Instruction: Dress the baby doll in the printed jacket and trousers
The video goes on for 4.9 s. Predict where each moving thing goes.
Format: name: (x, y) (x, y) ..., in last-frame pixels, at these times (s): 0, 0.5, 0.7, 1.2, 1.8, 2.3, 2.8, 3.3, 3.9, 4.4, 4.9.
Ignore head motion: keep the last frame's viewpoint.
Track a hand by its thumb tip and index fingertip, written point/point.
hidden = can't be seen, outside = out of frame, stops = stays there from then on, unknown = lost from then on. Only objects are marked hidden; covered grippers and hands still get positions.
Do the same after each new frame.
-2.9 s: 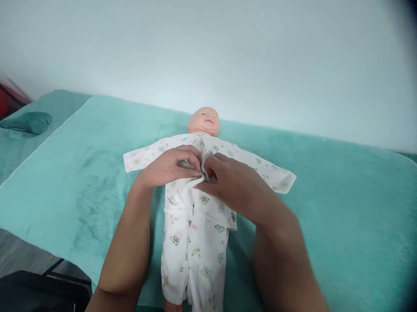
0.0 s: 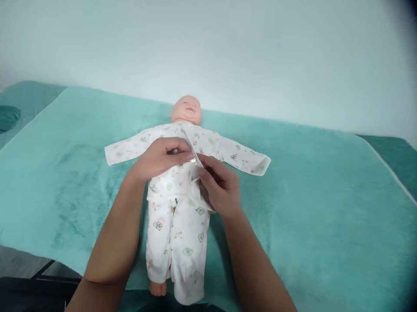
white printed baby jacket: (185, 165) (185, 165) (185, 165) (181, 164) (178, 163) (179, 163) (182, 163) (185, 166) (187, 181) (192, 178) (193, 180)
left hand: (196, 155)/(186, 162) (198, 156)/(186, 162) (197, 161)/(187, 163) (186, 162)/(188, 162) (185, 165)/(182, 164) (190, 146)/(191, 152) (191, 151)/(189, 151) (187, 145)/(188, 143) (146, 205)/(156, 196) (149, 208)/(152, 202) (170, 202)/(174, 199)
right hand: (200, 168)/(191, 157) (190, 174)/(192, 157) (188, 176)/(193, 157) (194, 169)/(197, 154) (194, 168)/(195, 156) (197, 167)/(198, 163) (183, 184)/(193, 192) (187, 185)/(206, 198) (210, 165)/(207, 158) (185, 175)/(187, 147) (190, 172)/(192, 146)

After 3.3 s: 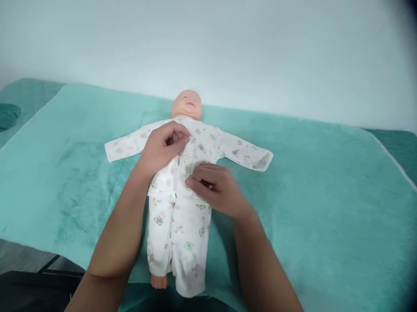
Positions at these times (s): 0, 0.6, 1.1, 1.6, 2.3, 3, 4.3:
white printed baby jacket: (184, 159) (188, 177) (194, 174) (196, 176) (198, 175) (182, 161) (169, 190)
left hand: (187, 139)/(189, 138) (147, 201)/(156, 191) (149, 203)/(153, 197) (171, 197)/(175, 194) (174, 196)/(171, 203) (115, 149)/(114, 135) (160, 271)/(155, 253)
right hand: (187, 179)/(207, 193) (211, 159)/(208, 153) (186, 170)/(188, 141) (190, 167)/(192, 140) (199, 160)/(198, 139) (235, 149)/(241, 143) outside/(200, 295)

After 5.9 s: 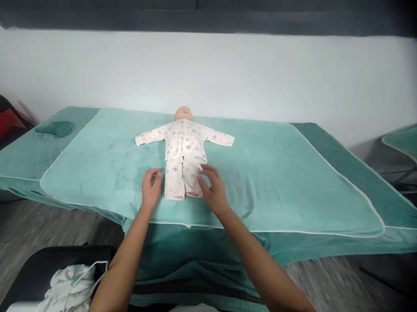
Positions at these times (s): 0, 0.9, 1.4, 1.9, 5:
white printed baby jacket: (184, 140) (185, 133) (185, 130) (185, 133) (185, 133)
white printed baby trousers: (183, 179) (185, 170) stops
right hand: (198, 176)/(197, 172) (201, 142)/(200, 137) (198, 141)/(200, 135) (200, 162)/(198, 156) outside/(161, 271)

